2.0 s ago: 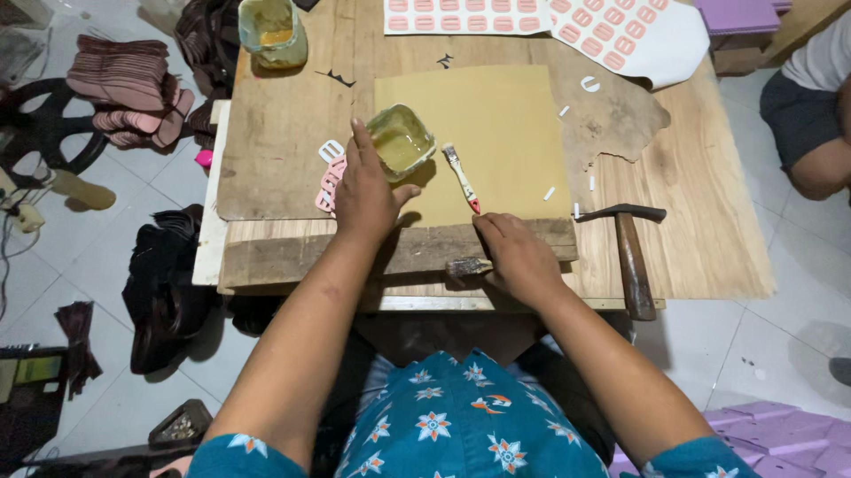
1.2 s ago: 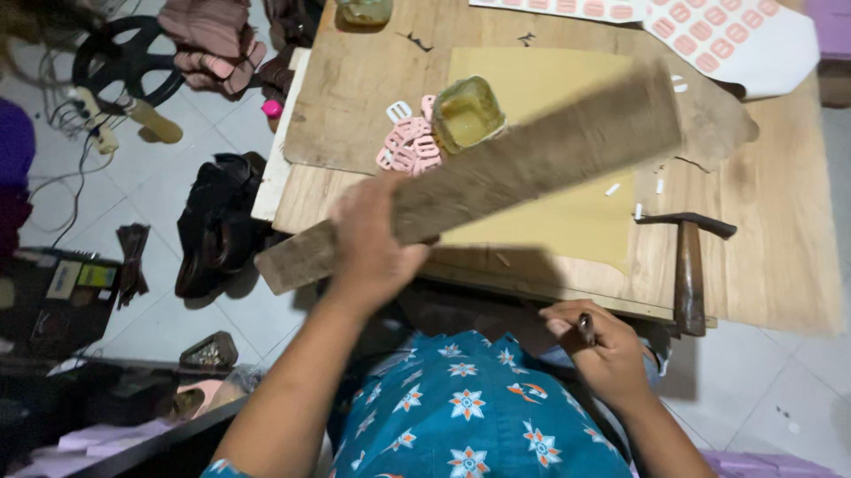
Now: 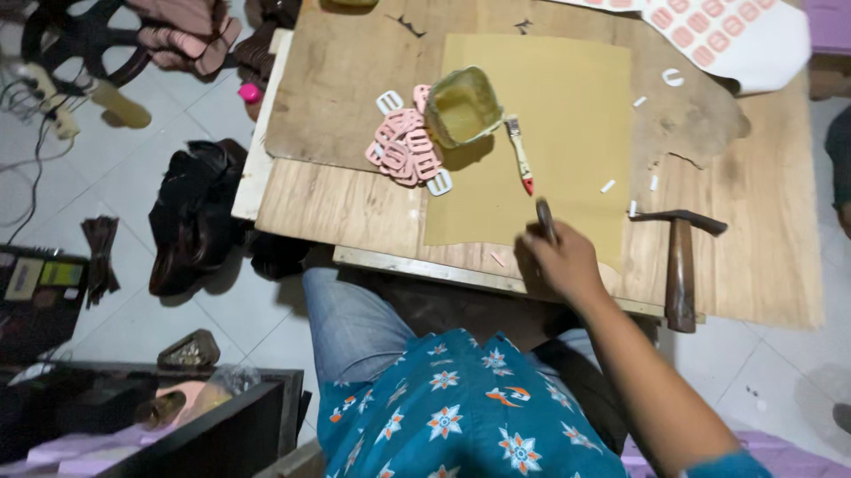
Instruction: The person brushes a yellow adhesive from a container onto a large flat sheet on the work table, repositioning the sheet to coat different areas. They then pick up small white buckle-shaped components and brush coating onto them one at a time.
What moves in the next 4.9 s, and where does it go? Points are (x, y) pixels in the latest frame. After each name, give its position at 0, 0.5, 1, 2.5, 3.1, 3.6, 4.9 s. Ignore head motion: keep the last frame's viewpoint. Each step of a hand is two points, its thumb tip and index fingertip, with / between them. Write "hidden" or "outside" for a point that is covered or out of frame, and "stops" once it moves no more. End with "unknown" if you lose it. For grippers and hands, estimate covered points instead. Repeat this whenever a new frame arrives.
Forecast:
orange-handled glue brush: (548, 226) (533, 165) (692, 182) (519, 108) (499, 83) (817, 155) (591, 235)
small white brush with red tip: (520, 154) (517, 147) (662, 170) stops
square plastic glue container: (464, 108) (464, 108) (464, 108) (461, 115) (470, 113) (734, 149) (738, 164)
pile of pink and white buckles: (406, 143) (406, 143) (406, 143) (413, 136) (415, 132) (418, 132) (378, 90)
right hand: (526, 239)/(532, 237) (524, 178)/(540, 175) (661, 191)/(677, 202) (494, 127)/(500, 123) (496, 102)/(505, 101) (784, 166)/(778, 171) (571, 238)/(600, 218)

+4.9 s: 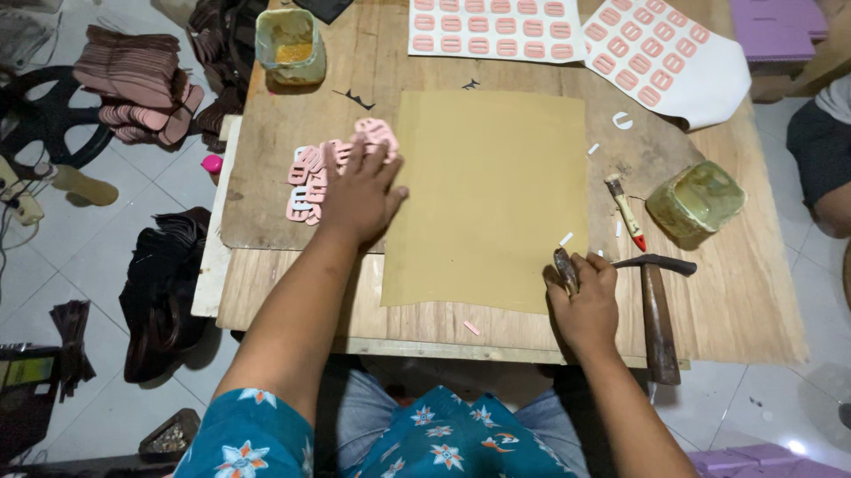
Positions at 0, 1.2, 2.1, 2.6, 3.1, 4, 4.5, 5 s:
orange-handled glue brush: (568, 275) (613, 209) (646, 258) (528, 209) (570, 159) (575, 237) (621, 132) (651, 266)
small white brush with red tip: (625, 212) (612, 195) (728, 260) stops
large tan-yellow sheet: (488, 202) (464, 232) (438, 315) (231, 406) (186, 468) (408, 233) (500, 132) (504, 150)
thin brown wooden work board: (425, 113) (425, 113) (425, 113) (425, 113) (425, 113) (425, 113) (425, 113) (437, 126)
left hand: (406, 190)/(399, 157) (369, 301)/(355, 272) (340, 378)/(332, 324) (49, 440)/(34, 380) (33, 441)/(20, 386) (266, 136)/(280, 108) (321, 71)/(321, 67) (231, 249)/(203, 239)
right hand: (549, 280)/(575, 257) (613, 224)/(621, 218) (637, 267)/(642, 255) (543, 227)/(532, 204) (574, 172)/(568, 146) (543, 250)/(541, 235) (597, 141)/(611, 128) (629, 266)/(635, 255)

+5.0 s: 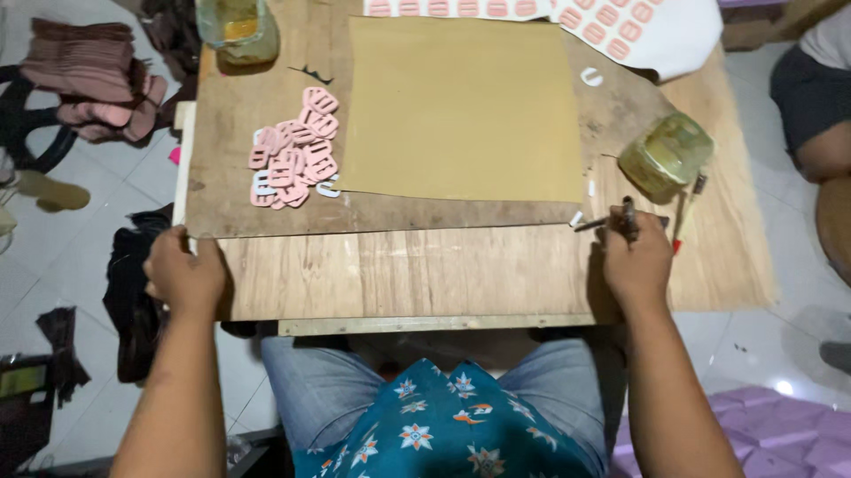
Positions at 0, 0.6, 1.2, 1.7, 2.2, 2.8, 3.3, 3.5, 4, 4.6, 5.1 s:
orange-handled glue brush: (629, 224) (657, 268) (588, 197) (588, 215) (559, 225) (592, 230) (588, 240) (590, 237) (712, 172) (686, 156) (748, 157)
left hand: (206, 237)/(176, 229) (207, 216)/(180, 204) (202, 214)/(184, 207) (190, 250)/(171, 242) (434, 238)/(418, 194) (421, 241)/(415, 213) (423, 237)/(410, 198) (423, 238)/(411, 199) (417, 229)/(403, 192) (424, 234)/(415, 194) (425, 232)/(414, 194)
right hand: (607, 226)/(613, 215) (635, 273)/(659, 262) (569, 205)/(585, 195) (572, 223)/(588, 213) (544, 227)/(565, 201) (572, 236)/(583, 228) (584, 258)/(600, 223) (594, 246)/(605, 225) (680, 164)/(680, 164) (668, 164)/(694, 159) (727, 156)/(736, 156)

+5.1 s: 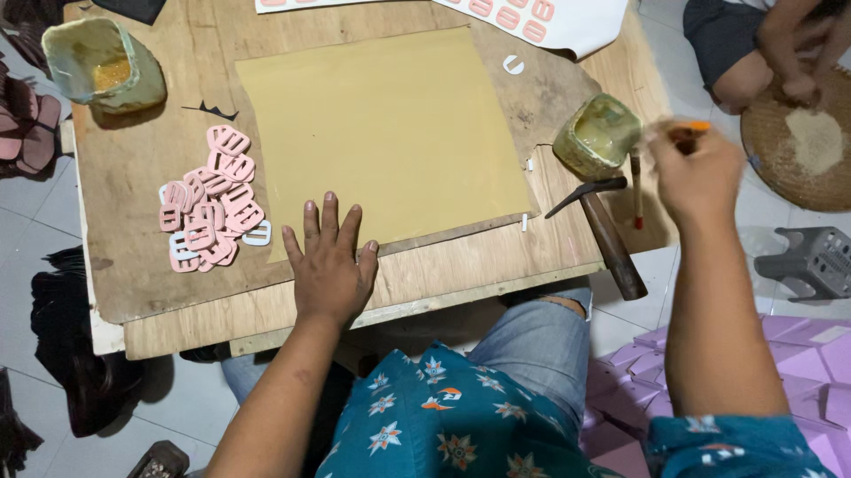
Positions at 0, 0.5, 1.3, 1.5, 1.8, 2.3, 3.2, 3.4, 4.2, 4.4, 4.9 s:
orange-handled glue brush: (665, 133) (523, 137) (545, 128) (541, 144) (561, 153) (553, 201) (553, 203) (571, 180) (598, 173) (642, 120) (654, 115)
right hand: (646, 134)/(655, 132) (516, 136)/(521, 130) (534, 138)/(538, 135) (530, 152)/(539, 151) (545, 162)/(550, 158) (548, 208)/(548, 202) (560, 189)/(543, 191) (564, 176)/(554, 178) (582, 180)/(583, 174) (628, 122)/(636, 117) (638, 122)/(647, 113)

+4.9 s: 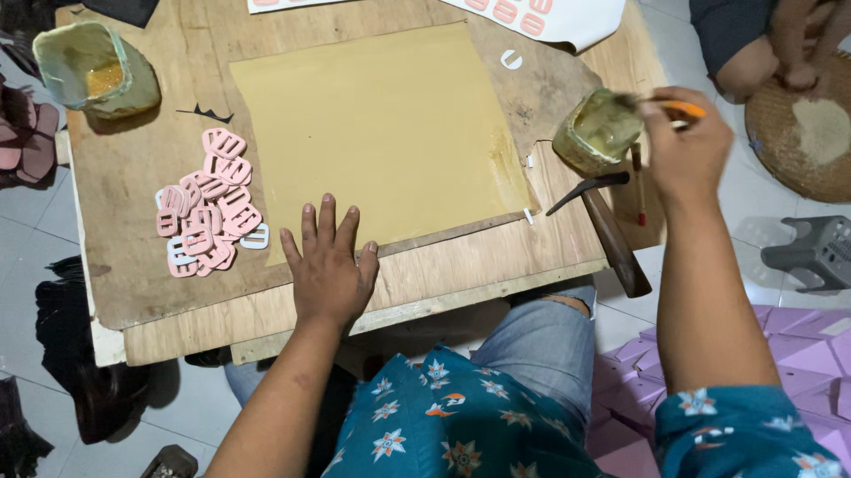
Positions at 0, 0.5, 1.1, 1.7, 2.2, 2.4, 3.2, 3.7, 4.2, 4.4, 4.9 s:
orange-handled glue brush: (657, 106) (518, 105) (537, 123) (504, 126) (623, 111) (614, 123) (492, 90) (520, 187) (486, 119) (505, 174) (481, 160)
right hand: (641, 114)/(649, 104) (511, 108)/(518, 99) (535, 123)/(534, 113) (498, 139)/(500, 125) (609, 114)/(621, 107) (606, 133)/(616, 126) (486, 99)/(492, 90) (516, 195)/(518, 185) (483, 130)/(486, 116) (502, 186)/(502, 175) (478, 176)/(480, 161)

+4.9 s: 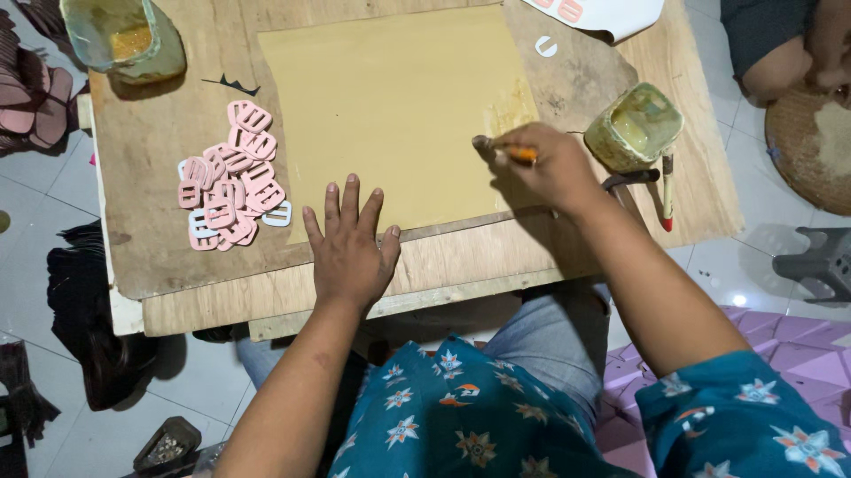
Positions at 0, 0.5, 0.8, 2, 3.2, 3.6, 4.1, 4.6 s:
orange-handled glue brush: (505, 149) (503, 152) (484, 89) (705, 100) (547, 58) (434, 88) (520, 79) (565, 58)
right hand: (502, 165)/(505, 150) (501, 161)/(503, 149) (476, 102)/(479, 87) (697, 105)/(702, 99) (536, 58)/(548, 58) (437, 81)/(443, 85) (511, 77)/(521, 74) (554, 58)/(562, 55)

